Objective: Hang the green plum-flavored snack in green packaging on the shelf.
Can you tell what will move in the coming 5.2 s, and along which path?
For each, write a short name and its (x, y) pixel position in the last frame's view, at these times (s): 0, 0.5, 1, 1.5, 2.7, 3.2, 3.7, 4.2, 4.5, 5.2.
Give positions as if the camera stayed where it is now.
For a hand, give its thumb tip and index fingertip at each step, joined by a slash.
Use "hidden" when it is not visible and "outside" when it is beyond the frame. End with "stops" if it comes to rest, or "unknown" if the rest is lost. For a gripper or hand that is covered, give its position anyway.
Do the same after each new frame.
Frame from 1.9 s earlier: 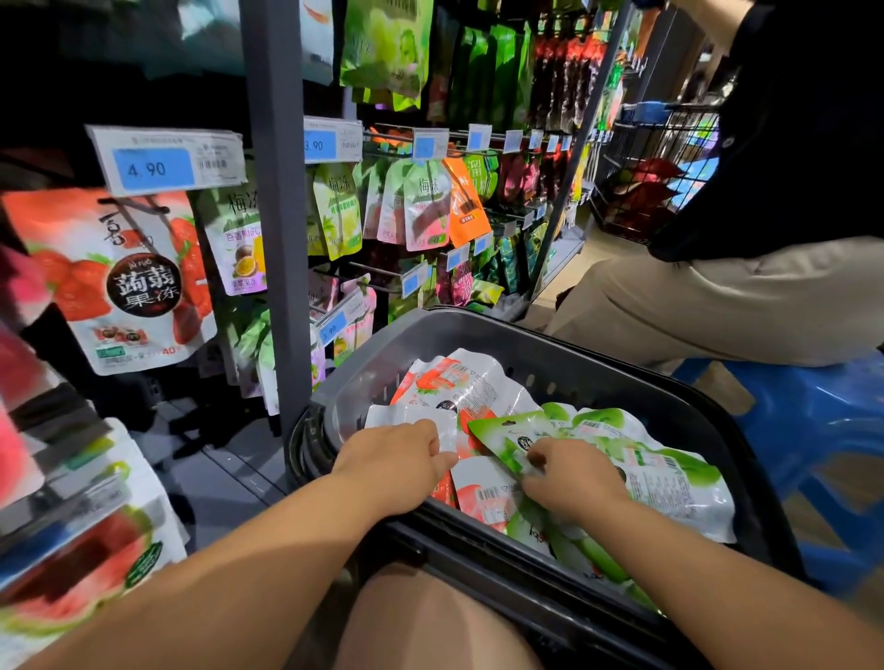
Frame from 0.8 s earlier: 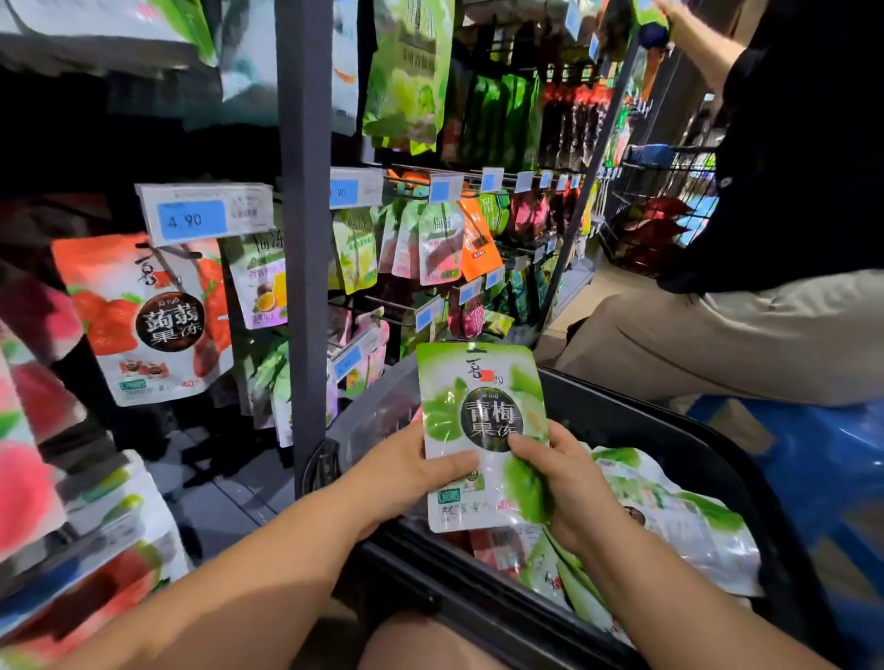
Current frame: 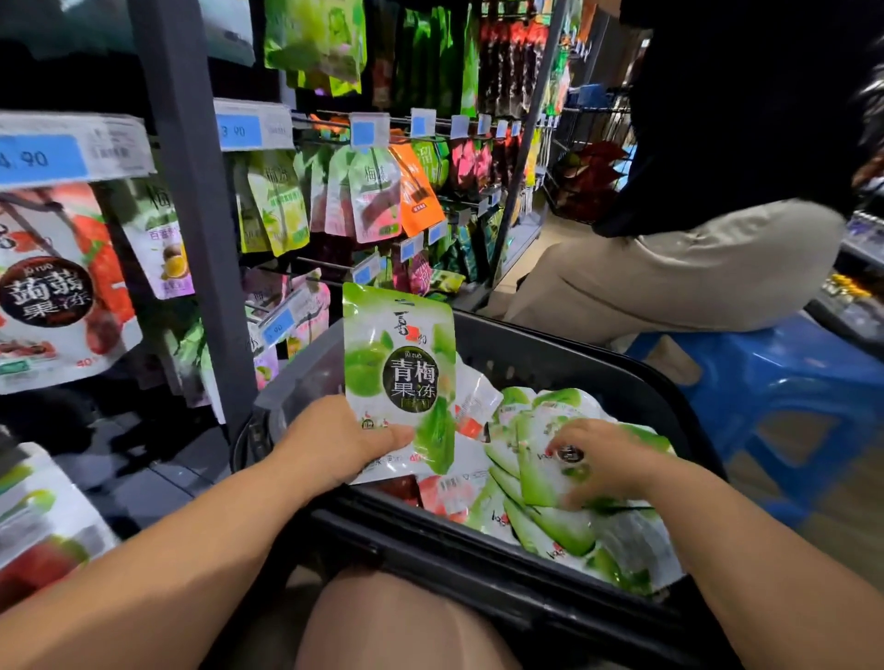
green plum jelly pouch: (401, 384) (404, 389) (402, 387) (404, 385) (251, 295) outside outside hidden hidden outside
green plum jelly pouch: (569, 456) (558, 436) (551, 435) (530, 417) (392, 279) (140, 120) outside outside outside hidden
left hand: (414, 431)/(403, 420) (413, 435)/(396, 436) (416, 436)/(398, 435) (416, 433)/(399, 428) (313, 311)/(311, 321) (187, 270)/(153, 225) outside unknown
right hand: (556, 507)/(543, 449) (539, 478)/(537, 439) (547, 390)/(535, 400) (559, 376)/(543, 373) (419, 309)/(411, 292) (187, 240)/(252, 128) outside outside outside outside

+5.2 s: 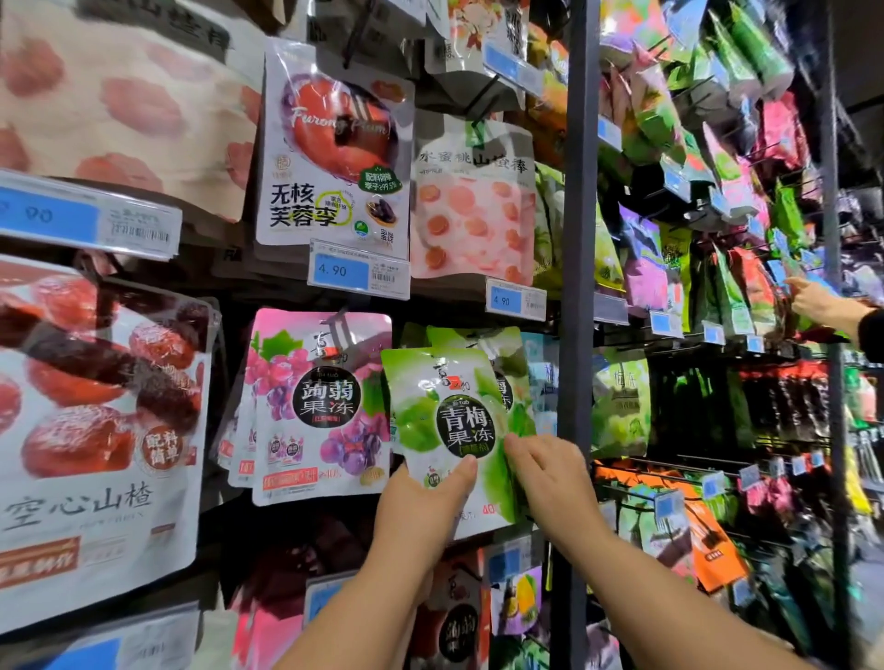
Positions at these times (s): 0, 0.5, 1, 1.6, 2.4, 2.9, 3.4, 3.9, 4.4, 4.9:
green plum jelly pouch: (453, 439) (506, 396) (506, 392) (481, 396) (481, 413) stops
left hand: (483, 452)/(464, 449) (514, 408)/(511, 409) (506, 397)/(502, 398) (475, 426)/(432, 418) outside outside outside outside outside outside
right hand: (505, 430)/(500, 472) (525, 414)/(532, 404) (530, 408)/(524, 404) (504, 415)/(518, 386) outside outside outside outside outside outside

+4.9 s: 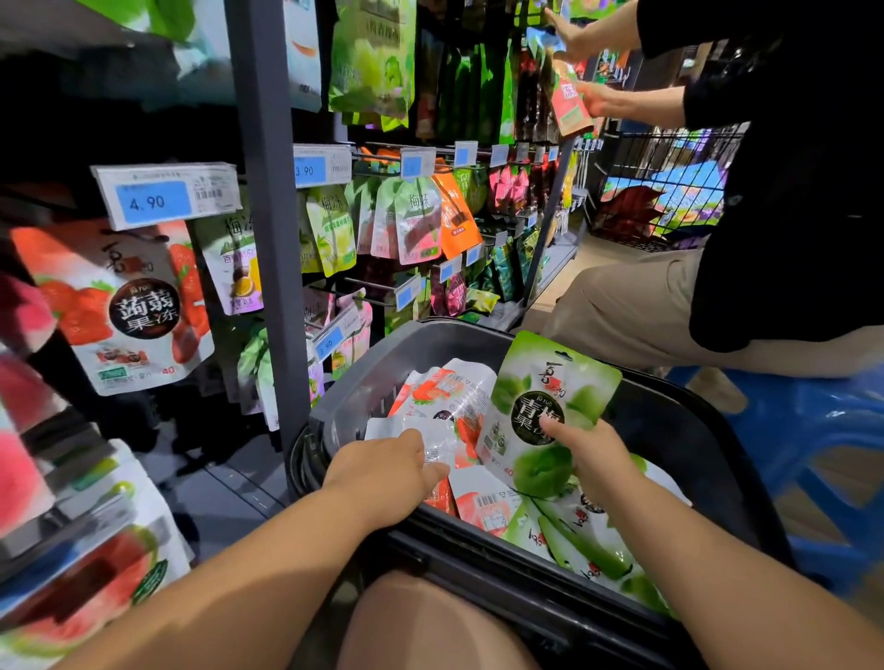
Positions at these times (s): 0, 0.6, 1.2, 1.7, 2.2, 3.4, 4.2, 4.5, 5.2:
green plum jelly pouch: (544, 414) (474, 409) (455, 391) (441, 376) (432, 375) (228, 210) outside outside outside
green plum jelly pouch: hidden hidden (574, 453) (522, 441) (502, 427) (323, 214) outside outside outside
left hand: (448, 458)/(416, 461) (474, 467)/(450, 439) (462, 440)/(433, 432) (444, 425)/(415, 417) (441, 423)/(416, 419) (312, 291)/(290, 277) outside outside outside
right hand: (533, 420)/(544, 410) (494, 408)/(492, 399) (578, 472)/(621, 451) (544, 448)/(571, 445) (516, 474)/(523, 442) (357, 310)/(352, 279) outside outside outside

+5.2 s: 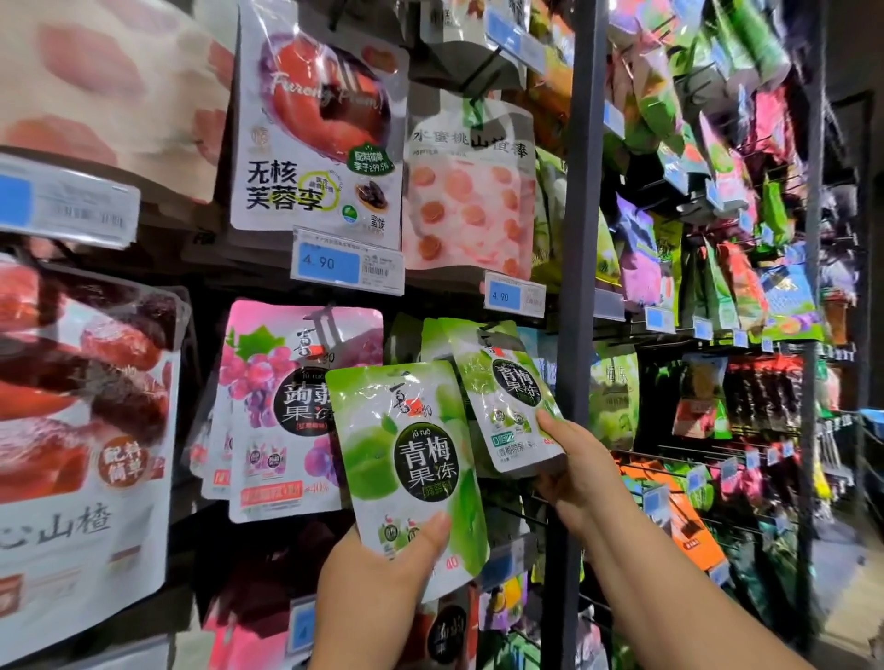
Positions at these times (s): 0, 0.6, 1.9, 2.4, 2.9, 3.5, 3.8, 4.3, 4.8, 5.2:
green plum jelly pouch: (410, 477) (397, 478) (508, 400) (490, 390) (485, 395) (462, 393) (446, 390) (437, 392) (439, 389) (458, 391)
green plum jelly pouch: (506, 395) (478, 396) (434, 384) hidden hidden hidden hidden hidden hidden hidden
left hand: (447, 513)/(429, 511) (435, 514)/(419, 512) (513, 411)/(489, 399) (498, 412)/(429, 362) (504, 427)/(460, 375) (471, 421)/(433, 374) (456, 419)/(423, 374) (448, 421)/(418, 377) (449, 414)/(411, 373) (458, 454)/(428, 413)
right hand: (531, 413)/(519, 414) (489, 431)/(494, 438) (525, 418)/(529, 412) (512, 411)/(528, 401) (513, 413)/(519, 386) (480, 418)/(493, 396) (461, 412)/(470, 411) (452, 417)/(465, 385) (456, 416)/(471, 389) (480, 443)/(495, 410)

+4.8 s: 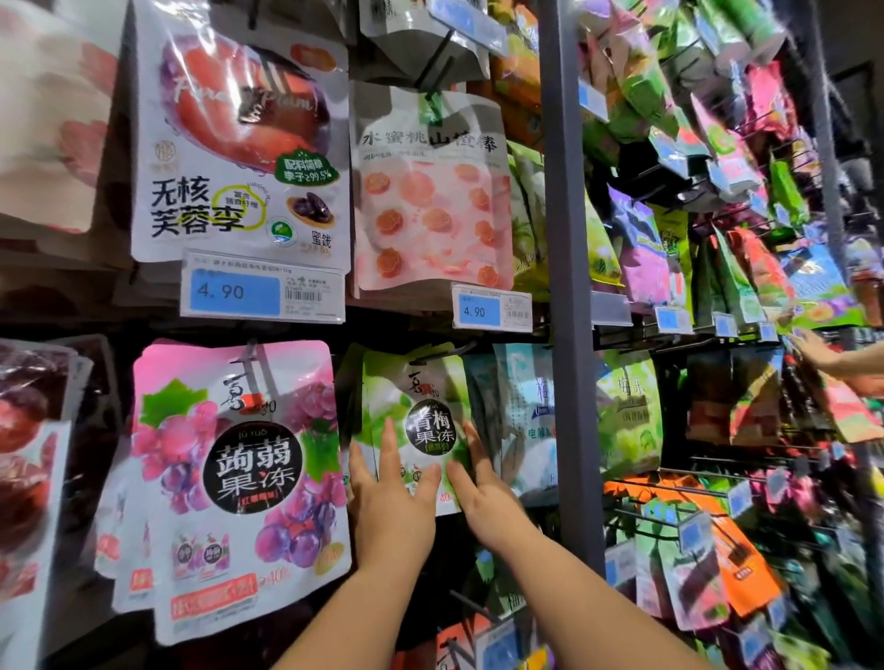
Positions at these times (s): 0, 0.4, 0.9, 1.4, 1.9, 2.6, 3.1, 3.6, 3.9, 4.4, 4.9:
green plum jelly pouch: (417, 431) (429, 427) (428, 396) stops
left hand: (434, 459)/(387, 412) (446, 510)/(407, 461) outside outside outside outside outside outside outside outside outside
right hand: (446, 458)/(463, 422) (473, 493)/(491, 448) outside outside outside outside outside outside unknown

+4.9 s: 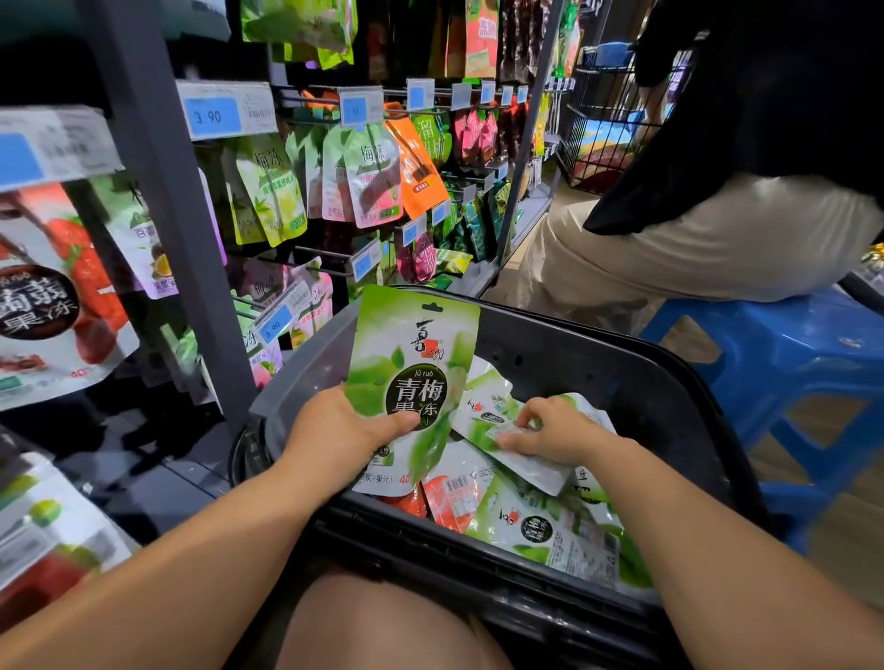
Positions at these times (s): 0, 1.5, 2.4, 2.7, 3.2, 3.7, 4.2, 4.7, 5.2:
green plum jelly pouch: (410, 391) (229, 292) hidden hidden hidden hidden outside outside outside
green plum jelly pouch: (508, 428) (347, 206) hidden hidden outside outside hidden hidden hidden
left hand: (415, 415)/(405, 405) (297, 294)/(314, 304) unknown
right hand: (494, 440)/(517, 427) (380, 273)/(388, 250) outside outside outside outside outside outside outside

